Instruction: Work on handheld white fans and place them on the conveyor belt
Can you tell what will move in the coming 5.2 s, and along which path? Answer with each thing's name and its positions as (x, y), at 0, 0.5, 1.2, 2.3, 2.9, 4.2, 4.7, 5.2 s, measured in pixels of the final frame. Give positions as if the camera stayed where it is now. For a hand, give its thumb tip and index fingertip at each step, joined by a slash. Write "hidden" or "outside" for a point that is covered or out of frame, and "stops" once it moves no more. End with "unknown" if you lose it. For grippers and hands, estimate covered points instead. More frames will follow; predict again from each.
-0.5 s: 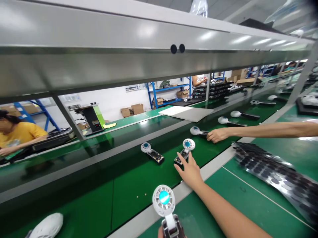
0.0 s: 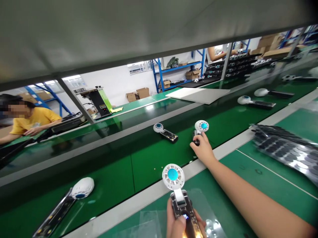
white handheld fan: (200, 132) (216, 172) (203, 183) (187, 202) (185, 198) (187, 199) (186, 198) (186, 189)
right hand: (191, 141)/(192, 138) (215, 195)/(216, 199) (212, 215)/(208, 222) outside (190, 200)/(188, 209) (195, 203)/(193, 211) (198, 213)/(189, 190) (195, 219)/(187, 184)

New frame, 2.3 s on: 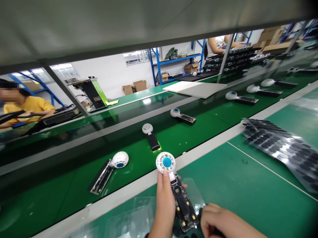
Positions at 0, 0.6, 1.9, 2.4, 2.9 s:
white handheld fan: (176, 188) (175, 187) (177, 187) (176, 186) (176, 178)
left hand: (164, 168)/(171, 169) (167, 170)/(172, 168) (167, 169)/(171, 168) (166, 171)/(171, 169) (176, 178)/(166, 167)
right hand: (211, 233)/(208, 237) (180, 187)/(178, 194) (185, 190)/(182, 196) (187, 197)/(180, 178) (184, 202)/(179, 173)

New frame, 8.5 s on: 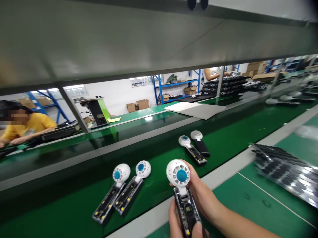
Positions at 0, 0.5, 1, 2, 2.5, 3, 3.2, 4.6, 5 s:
white handheld fan: (133, 186) (133, 186) (133, 186) (171, 220) (170, 202) outside outside hidden (144, 223)
white handheld fan: (111, 192) (111, 192) (111, 192) outside outside hidden hidden hidden hidden
right hand: (187, 170)/(177, 163) (169, 186)/(164, 188) (165, 191)/(161, 194) (171, 208)/(164, 201) (173, 195)/(168, 185) (169, 234)/(160, 227) (171, 230)/(164, 219) (161, 228)/outside (155, 218)/(152, 231)

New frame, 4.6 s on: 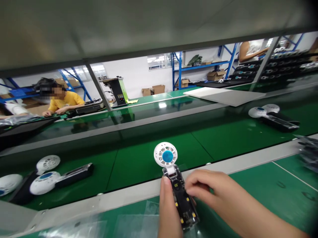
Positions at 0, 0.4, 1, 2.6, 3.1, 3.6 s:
white handheld fan: hidden (177, 182) (177, 181) (176, 186) (174, 142) (174, 142)
white handheld fan: (61, 180) (61, 180) (61, 180) (61, 180) (115, 166) (163, 164)
right hand: (190, 191)/(190, 200) (182, 183)/(180, 191) (183, 183)/(180, 193) (189, 185)/(180, 186) (184, 181)/(179, 185) (189, 178)/(180, 173)

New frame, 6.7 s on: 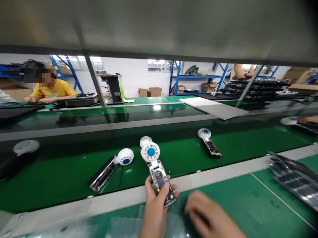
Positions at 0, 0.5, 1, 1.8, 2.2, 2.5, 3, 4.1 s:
white handheld fan: (157, 172) (171, 179) (171, 180) (171, 183) (170, 182) (170, 182) (169, 182) (150, 148)
white handheld fan: (146, 142) (146, 142) (146, 142) (146, 142) (146, 142) (146, 142) (146, 142) (207, 137)
left hand: (168, 180)/(157, 175) (180, 191)/(167, 178) (182, 194)/(166, 178) (184, 198)/(166, 179) (184, 196)/(166, 179) (184, 198)/(166, 179) (179, 198)/(162, 181) (151, 145)/(150, 145)

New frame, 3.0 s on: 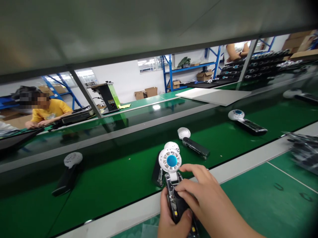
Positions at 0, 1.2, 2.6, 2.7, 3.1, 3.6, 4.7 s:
white handheld fan: (175, 187) (150, 152) (171, 144) stops
white handheld fan: (192, 142) (211, 129) (193, 208) (191, 219) (193, 217) (191, 216) (183, 193)
white handheld fan: (160, 167) (160, 167) (160, 167) (160, 167) (160, 167) (160, 167) (226, 133)
left hand: (186, 208)/(167, 188) (150, 149)/(149, 149) unknown
right hand: (185, 188)/(179, 194) (220, 138)/(214, 139) unknown

